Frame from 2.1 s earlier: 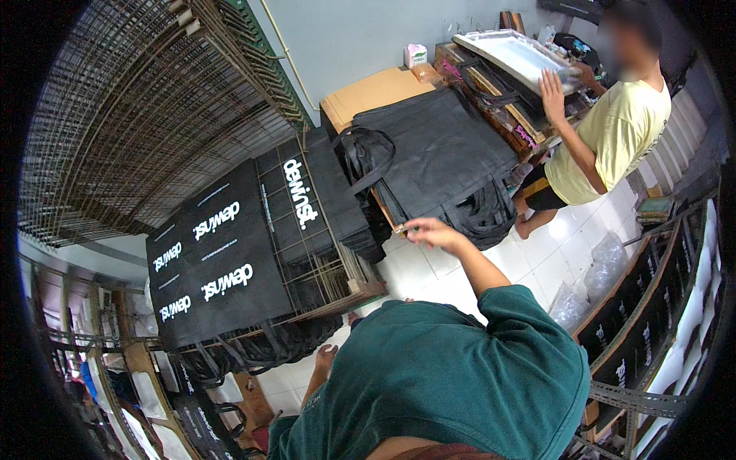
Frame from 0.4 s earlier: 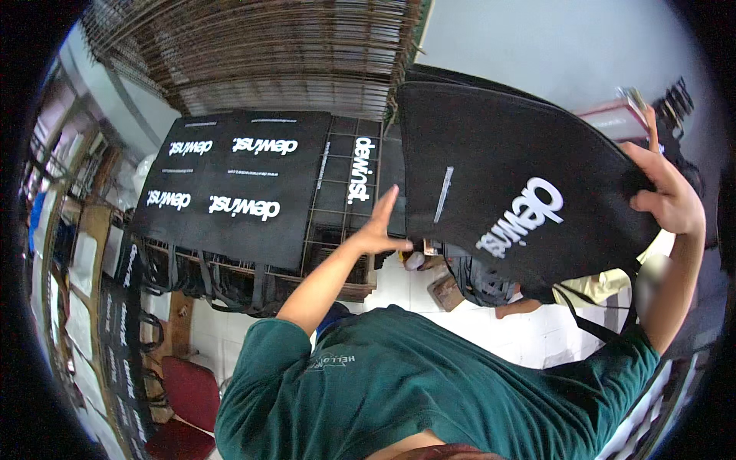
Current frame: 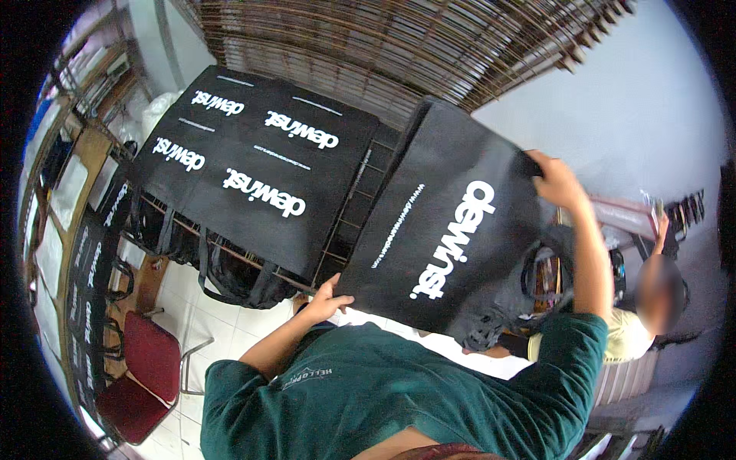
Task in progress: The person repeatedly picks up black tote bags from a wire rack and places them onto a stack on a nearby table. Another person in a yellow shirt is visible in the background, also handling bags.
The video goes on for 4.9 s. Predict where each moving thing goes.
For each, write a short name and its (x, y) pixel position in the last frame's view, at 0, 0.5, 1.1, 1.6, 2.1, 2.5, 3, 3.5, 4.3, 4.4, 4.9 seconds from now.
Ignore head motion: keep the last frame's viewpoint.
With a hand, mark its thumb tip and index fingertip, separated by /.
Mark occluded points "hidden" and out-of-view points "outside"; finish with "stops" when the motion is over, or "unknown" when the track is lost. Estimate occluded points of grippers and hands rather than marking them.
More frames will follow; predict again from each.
black dewinst tote bag: (449, 224) (387, 182) stops
black dewinst tote bag: hidden (572, 256) (572, 256) (572, 256) (572, 256) (572, 256) (572, 256) (572, 256) (572, 256) (572, 256) (554, 283)
hinged wire drying shelf: (391, 52) (391, 52) (391, 52) (391, 52) (355, 47) (286, 181) (277, 181) (283, 172) stops
left hand: (353, 295)/(355, 279) (330, 213)/(323, 201) (325, 213)/(310, 191) outside (370, 7)/(376, 9) (288, 263)/(291, 266) (301, 286)/(298, 284) (287, 360)/(275, 355) (287, 333)/(278, 326) (282, 332)/(274, 324) (270, 345)/(257, 336)
right hand: (541, 180)/(527, 154) (418, 221)/(432, 203) (415, 249)/(424, 245) (442, 272)/(453, 268) (454, 307)/(462, 305) (467, 294)/(473, 290) (459, 310)/(464, 306) (455, 347)/(470, 339) (504, 318)/(502, 318) (519, 320)/(515, 319) (545, 320)/(541, 315)

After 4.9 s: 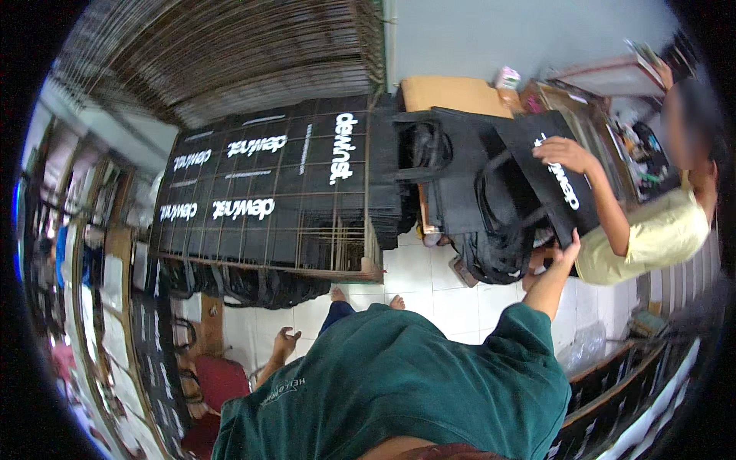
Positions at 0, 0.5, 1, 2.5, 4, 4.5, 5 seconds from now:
black dewinst tote bag: (554, 175) (497, 119) (164, 158) (166, 170) (189, 165) stops
left hand: (301, 339)/(290, 335) (289, 329)/(286, 325) (122, 304)/(136, 257) (153, 213)/(146, 217) (301, 337)/(295, 328) (321, 322)/(316, 311) (319, 324)/(315, 315)
right hand: (571, 223)/(567, 219) (490, 51)/(526, 16) (105, 131)/(113, 106) (218, 173)/(225, 157) (456, 220)/(470, 207) (435, 313)/(437, 308) (438, 294)/(442, 284)

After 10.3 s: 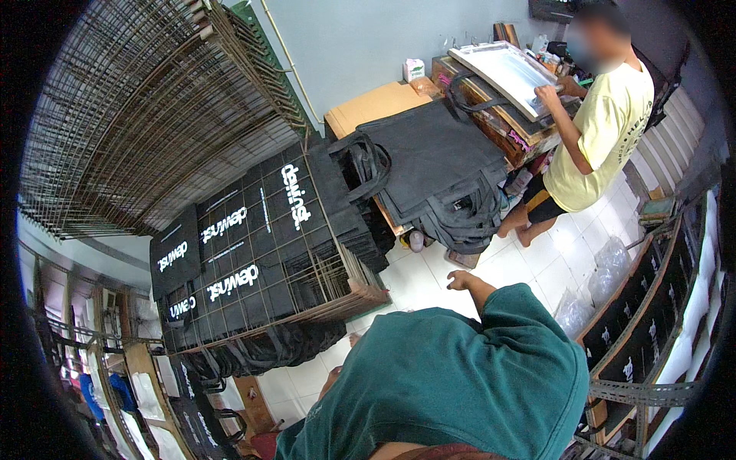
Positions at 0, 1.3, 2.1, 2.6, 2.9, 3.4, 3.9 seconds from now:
black dewinst tote bag: (503, 103) (505, 140) (218, 194) (115, 292) (155, 319) (169, 316) (171, 312)
left hand: (340, 361)/(346, 359) (340, 377)/(342, 373) (191, 362)/(203, 319) (113, 378)/(106, 364) (162, 368)/(158, 365) (168, 357)/(163, 353) (171, 353)/(165, 349)
right hand: (447, 288)/(448, 278) (533, 181)/(526, 180) (130, 204)/(137, 161) (109, 277)/(102, 260) (197, 319)/(195, 292) (212, 326)/(213, 303) (212, 323)/(214, 301)

